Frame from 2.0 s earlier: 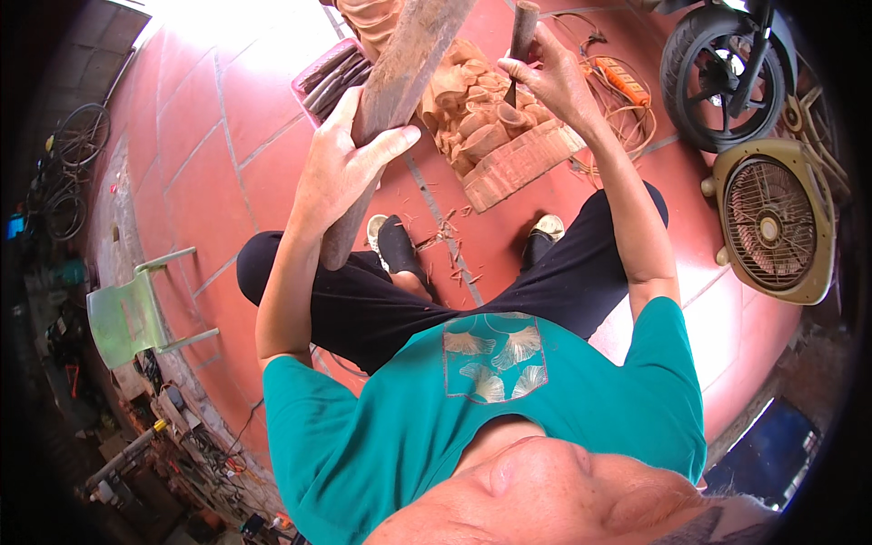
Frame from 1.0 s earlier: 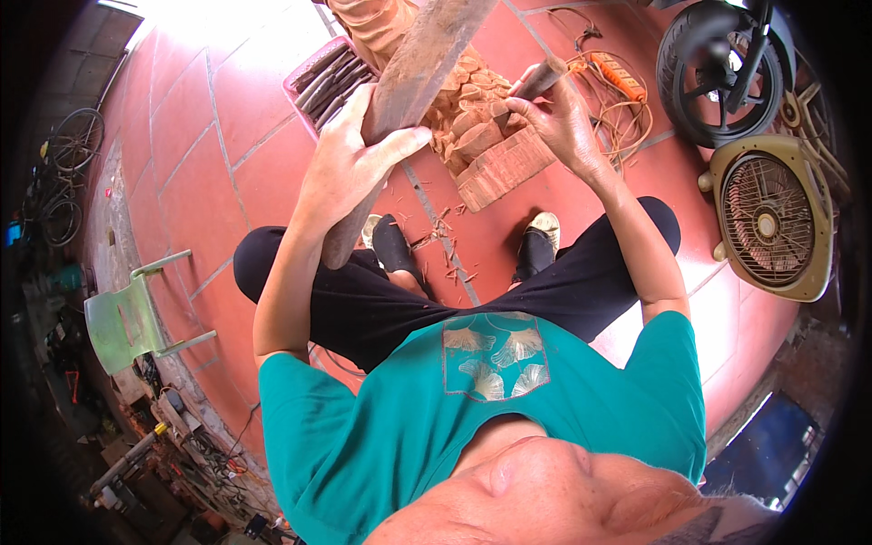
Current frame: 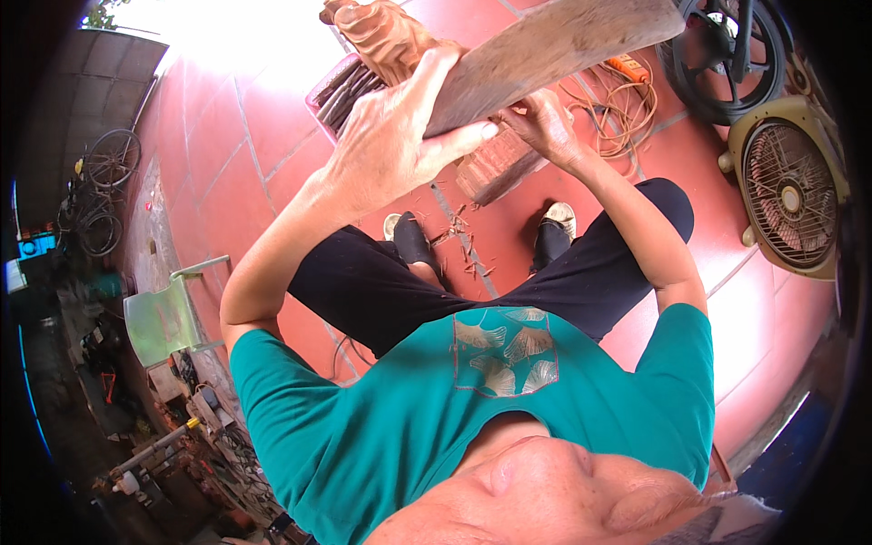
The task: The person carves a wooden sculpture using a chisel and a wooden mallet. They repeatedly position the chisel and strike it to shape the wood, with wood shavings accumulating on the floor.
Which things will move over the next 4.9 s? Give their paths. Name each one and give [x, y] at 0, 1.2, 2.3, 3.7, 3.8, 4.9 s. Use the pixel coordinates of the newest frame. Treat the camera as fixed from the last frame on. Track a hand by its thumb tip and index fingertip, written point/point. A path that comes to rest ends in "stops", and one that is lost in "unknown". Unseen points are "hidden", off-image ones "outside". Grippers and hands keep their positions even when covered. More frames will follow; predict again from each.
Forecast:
long flat wooden mallet: [477, 84] [411, 89] [425, 84] [422, 84] [421, 84] [461, 112]
wooden-handled carving chisel: [518, 110] [516, 107] [522, 107] [535, 103] [532, 103] [539, 120]
left hand: [486, 138]/[454, 55] [421, 127]/[391, 77] [437, 121]/[407, 63] [435, 122]/[401, 61] [434, 122]/[399, 61] [458, 148]/[441, 89]
right hand: [490, 110]/[493, 98] [503, 119]/[507, 110] [509, 120]/[515, 109] [518, 113]/[526, 104] [516, 114]/[523, 105] [511, 116]/[514, 102]

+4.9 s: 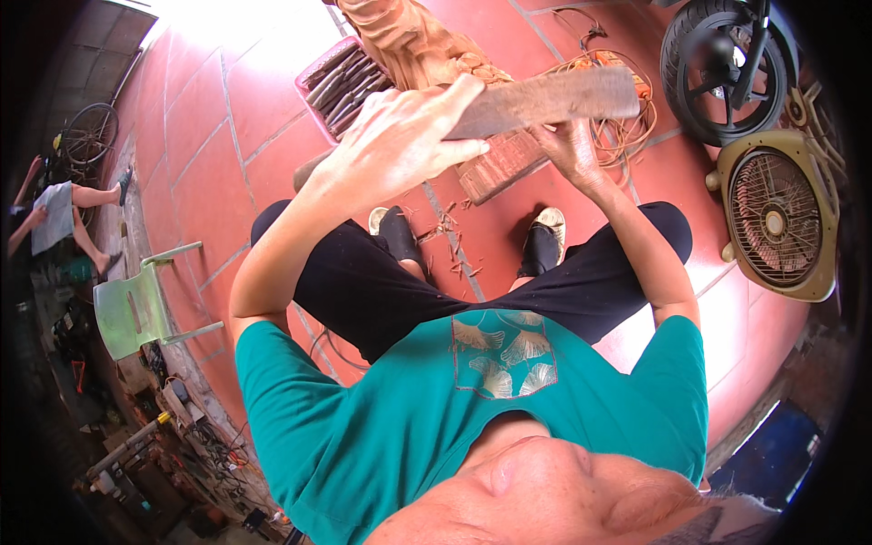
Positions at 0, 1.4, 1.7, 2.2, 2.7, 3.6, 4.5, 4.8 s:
long flat wooden mallet: [484, 113] [443, 66] [436, 58] [423, 71] [396, 59] [419, 83] [358, 87] [380, 113]
wooden-handled carving chisel: [548, 127] [515, 87] [515, 88] [547, 64] [508, 85] [516, 84] [469, 105] [474, 105]
left hand: [477, 151]/[463, 86] [452, 109]/[428, 60] [457, 99]/[425, 53] [442, 106]/[410, 55] [434, 96]/[401, 31] [431, 120]/[401, 66] [390, 124]/[363, 83] [400, 143]/[371, 107]
right hand: [520, 119]/[524, 106] [510, 100]/[501, 78] [509, 101]/[501, 80] [530, 70]/[528, 57] [495, 100]/[490, 80] [503, 97]/[500, 73] [465, 123]/[467, 105] [468, 120]/[468, 100]

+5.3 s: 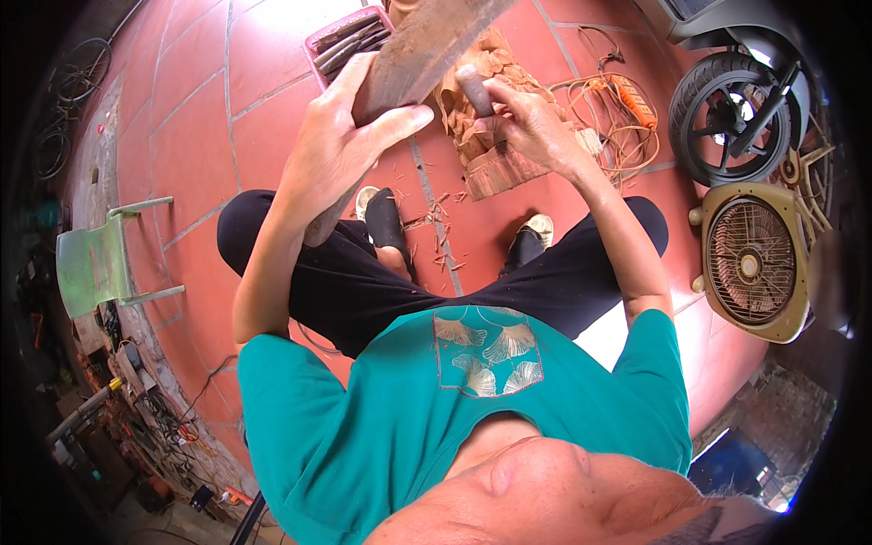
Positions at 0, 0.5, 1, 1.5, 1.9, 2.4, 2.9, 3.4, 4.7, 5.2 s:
long flat wooden mallet: [399, 78] [360, 99] [382, 115] [419, 107] [430, 88] [431, 84] [428, 96] [456, 86] [483, 61] [490, 61]
wooden-handled carving chisel: [481, 105] [469, 115] [510, 77] [556, 78] [525, 91] [514, 95] [552, 73] [542, 84] [589, 79] [583, 80]
left hand: [421, 109]/[402, 65] [382, 137]/[372, 120] [401, 154]/[386, 126] [431, 148]/[416, 118] [445, 136]/[427, 103] [449, 132]/[430, 98] [444, 132]/[427, 108] [470, 133]/[451, 96] [501, 90]/[476, 56] [507, 92]/[487, 58]
right hand: [477, 123]/[478, 97] [468, 133]/[462, 103] [499, 95]/[503, 74] [543, 93]/[542, 72] [517, 108]/[515, 81] [513, 111]/[505, 82] [537, 90]/[537, 69] [531, 100]/[527, 66] [574, 86]/[575, 67] [572, 84]/[572, 67]

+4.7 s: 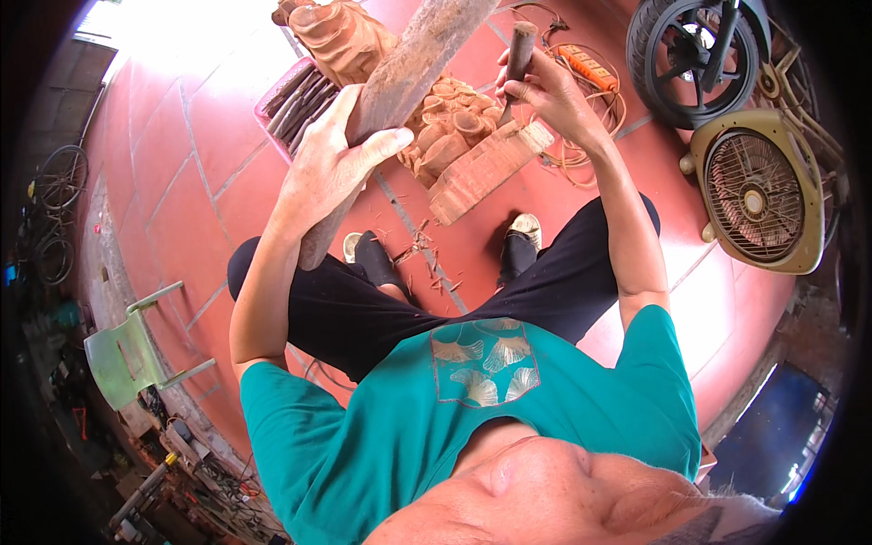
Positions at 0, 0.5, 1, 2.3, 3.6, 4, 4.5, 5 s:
long flat wooden mallet: [386, 106] [393, 103] [421, 88] [414, 60] [442, 57] [427, 63] [412, 50] [431, 42]
wooden-handled carving chisel: [515, 71] [513, 73] [483, 74] [451, 49] [500, 74] [502, 74] [500, 58] [487, 63]
left hand: [407, 133]/[382, 100] [416, 131]/[394, 97] [419, 114]/[405, 87] [429, 76]/[412, 66] [468, 65]/[461, 5] [462, 72]/[455, 17] [434, 58]/[419, 5] [458, 62]/outside
right hand: [502, 84]/[497, 64] [502, 81]/[497, 63] [472, 89]/[477, 73] [443, 81]/[452, 54] [491, 89]/[499, 76] [495, 88]/[504, 76] [490, 69]/[495, 62] [475, 76]/[482, 66]

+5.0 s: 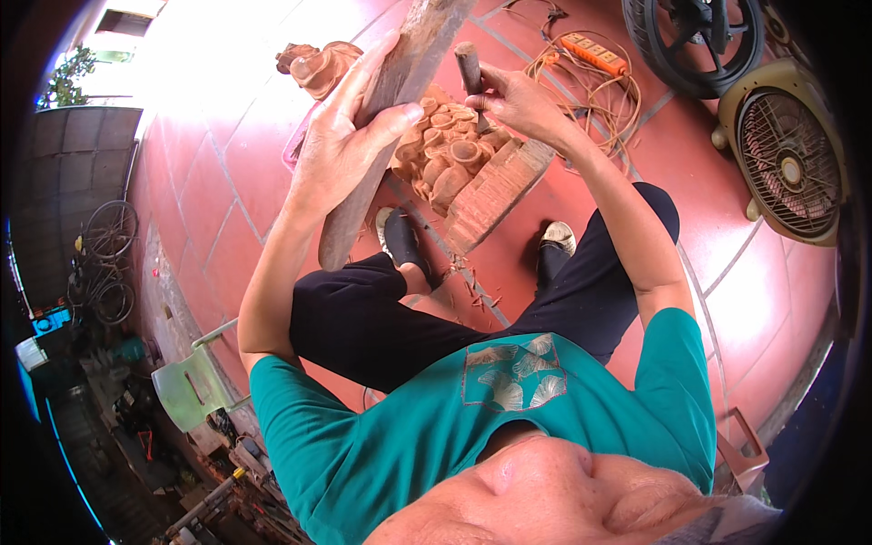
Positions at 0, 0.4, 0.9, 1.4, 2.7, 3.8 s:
long flat wooden mallet: [388, 98] [389, 104] [372, 99] [396, 108] [414, 111] [413, 117]
wooden-handled carving chisel: [474, 84] [475, 86] [464, 91] [492, 76] [498, 78] [512, 76]
left hand: [416, 113]/[392, 45] [411, 117]/[392, 56] [404, 109]/[380, 46] [420, 124]/[405, 55] [442, 120]/[439, 52] [437, 122]/[432, 62]
right hand: [464, 101]/[470, 87] [465, 104]/[470, 87] [460, 108]/[463, 86] [481, 91]/[488, 77] [487, 85]/[491, 81] [498, 78]/[503, 74]

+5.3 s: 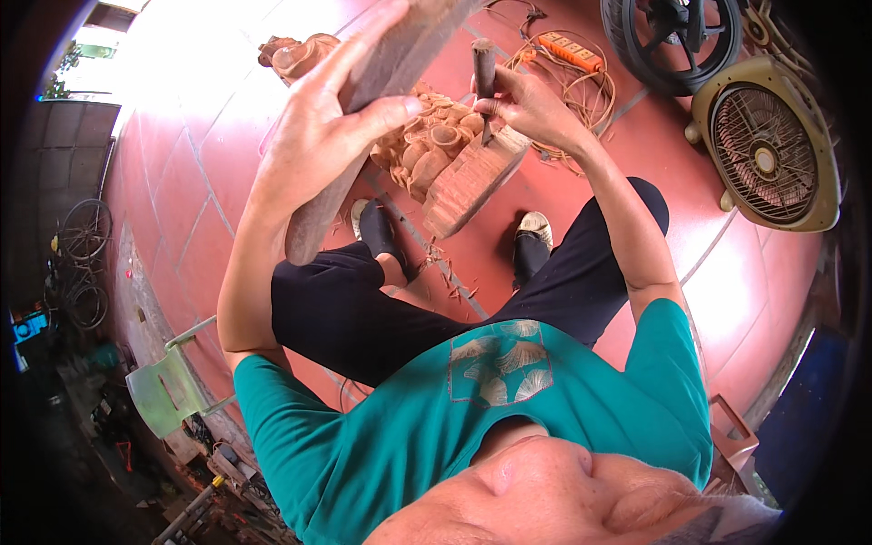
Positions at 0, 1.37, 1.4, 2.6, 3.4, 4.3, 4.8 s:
long flat wooden mallet: [381, 84] [389, 90] [388, 88] [412, 102] [408, 81] [382, 85] [402, 98]
wooden-handled carving chisel: [485, 87] [498, 80] [498, 80] [488, 87] [504, 75] [498, 79] [482, 95]
left hand: [413, 99]/[400, 7] [424, 114]/[412, 24] [426, 110]/[411, 20] [433, 124]/[432, 44] [445, 104]/[441, 27] [424, 98]/[412, 15] [425, 123]/[418, 36]
right hand: [479, 105]/[479, 90] [490, 98]/[488, 85] [490, 98]/[488, 85] [480, 104]/[485, 89] [493, 90]/[493, 78] [488, 95]/[488, 84] [473, 114]/[475, 90]

